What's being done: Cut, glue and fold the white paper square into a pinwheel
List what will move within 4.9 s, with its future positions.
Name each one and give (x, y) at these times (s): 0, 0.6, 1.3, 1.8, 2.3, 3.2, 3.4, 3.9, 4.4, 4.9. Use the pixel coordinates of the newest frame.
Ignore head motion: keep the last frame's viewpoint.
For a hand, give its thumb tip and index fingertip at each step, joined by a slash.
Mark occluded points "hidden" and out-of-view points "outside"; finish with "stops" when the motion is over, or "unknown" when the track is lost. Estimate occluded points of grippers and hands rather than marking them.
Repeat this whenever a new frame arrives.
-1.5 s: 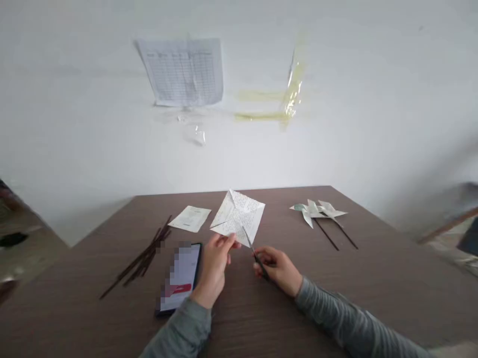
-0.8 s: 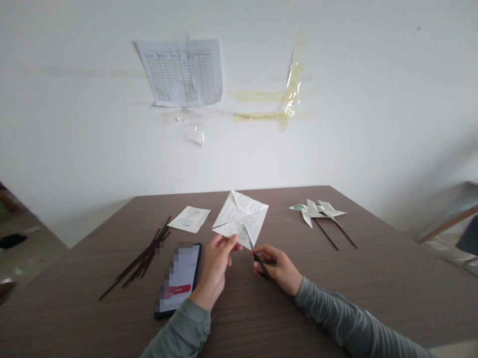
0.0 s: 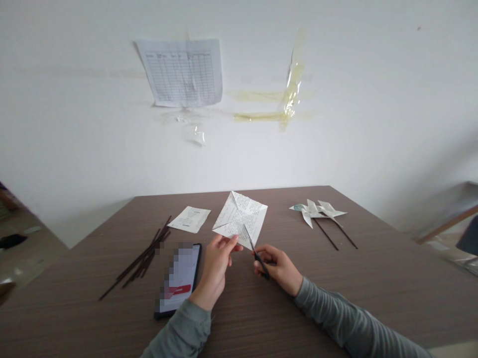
white printed paper square with diagonal cuts: (241, 218) (242, 218) (238, 220) (244, 229) (252, 237) (250, 231) (251, 230) (251, 228) (252, 232) (252, 227)
black-handled scissors: (255, 255) (255, 254) (256, 258) (274, 238) stops
left hand: (244, 235)/(235, 239) (245, 234)/(233, 242) (240, 233)/(230, 238) (242, 238)/(234, 241) (247, 243)/(239, 246) (241, 237)/(234, 241) (244, 236)/(236, 241) (248, 243)/(244, 242) (250, 245)/(245, 243) (253, 249)/(247, 247)
right hand: (245, 265)/(252, 257) (244, 265)/(252, 257) (245, 272)/(252, 263) (266, 243)/(268, 235) (271, 242)/(272, 233) (268, 247)/(267, 238) (267, 246)/(268, 237) (264, 244)/(268, 236) stops

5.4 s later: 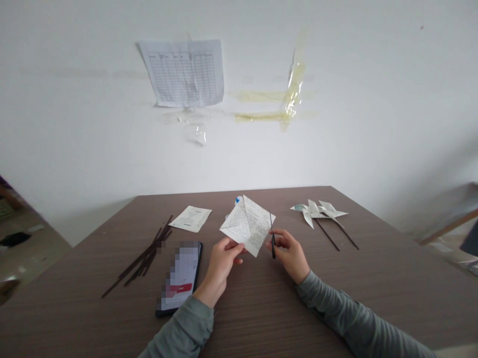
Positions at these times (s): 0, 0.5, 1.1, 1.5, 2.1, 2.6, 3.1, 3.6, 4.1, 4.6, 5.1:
white printed paper square with diagonal cuts: (249, 224) (234, 216) (230, 216) (227, 215) (226, 214) stops
black-handled scissors: (273, 237) (265, 246) (259, 256) (257, 260) stops
left hand: (250, 245)/(243, 241) (240, 234)/(229, 239) (236, 233)/(226, 236) (234, 232)/(225, 235) stops
right hand: (263, 241)/(268, 235) (258, 251)/(259, 247) (249, 262)/(255, 262) (248, 271)/(252, 266) stops

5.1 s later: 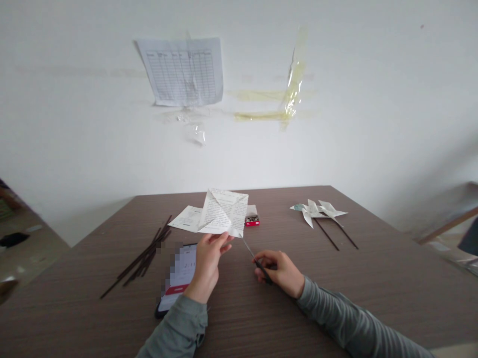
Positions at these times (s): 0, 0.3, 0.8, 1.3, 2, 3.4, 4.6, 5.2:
white printed paper square with diagonal cuts: (224, 212) (225, 213) (228, 213) (228, 213) (231, 214) (233, 214) (235, 215) (237, 216)
left hand: (234, 230)/(223, 232) (233, 232)/(224, 233) (233, 233)/(226, 233) (235, 233)/(226, 232) (238, 233)/(229, 234) (239, 233)/(230, 235) (240, 236)/(231, 238) (240, 238)/(234, 239)

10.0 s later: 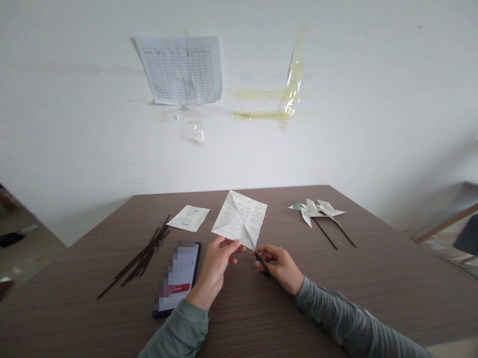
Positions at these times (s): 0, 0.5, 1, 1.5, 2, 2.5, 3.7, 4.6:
white printed paper square with diagonal cuts: (240, 218) (242, 224) (242, 237) (241, 246) (246, 255) stops
black-handled scissors: (255, 254) (258, 257) (263, 260) (270, 256) (263, 236) (251, 244) (245, 245) (220, 235)
left hand: (244, 240)/(236, 240) (244, 244)/(237, 241) (242, 251)/(235, 246) (230, 254)/(224, 250) (232, 259)/(238, 254) (236, 260)/(241, 253) (238, 261)/(242, 259) (208, 247)/(216, 253)
right hand: (245, 264)/(252, 260) (247, 269)/(255, 264) (257, 272)/(262, 267) (260, 261)/(263, 257) (268, 251)/(261, 239) (256, 248)/(254, 249) (256, 256)/(250, 253) (259, 258)/(252, 250)

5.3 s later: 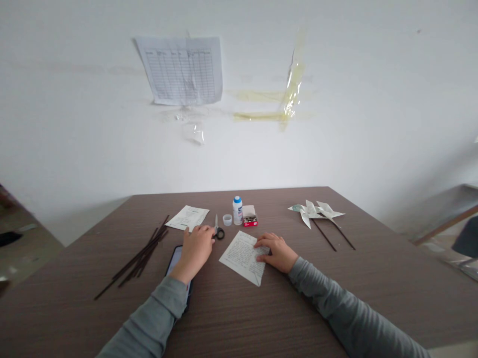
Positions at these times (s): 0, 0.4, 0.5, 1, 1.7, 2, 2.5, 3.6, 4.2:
glue bottle with blue top: (238, 211) (238, 211) (238, 211) (238, 211) (238, 211) (236, 210) (249, 218) (270, 224) (259, 234)
left hand: (210, 240)/(218, 240) (234, 262)/(241, 250) (234, 263)/(241, 250) (231, 262)/(238, 249) (225, 262)/(233, 248) (226, 263)/(234, 248) (225, 262)/(235, 250) (238, 266)/(239, 251) (243, 268)/(242, 251)
right hand: (258, 259)/(251, 252) (259, 259)/(250, 252) (260, 259)/(250, 251) (256, 253)/(250, 245) (242, 222)/(229, 212) (244, 219)/(228, 210) (255, 221)/(241, 219) (259, 231)/(263, 230) (249, 244)/(262, 246)

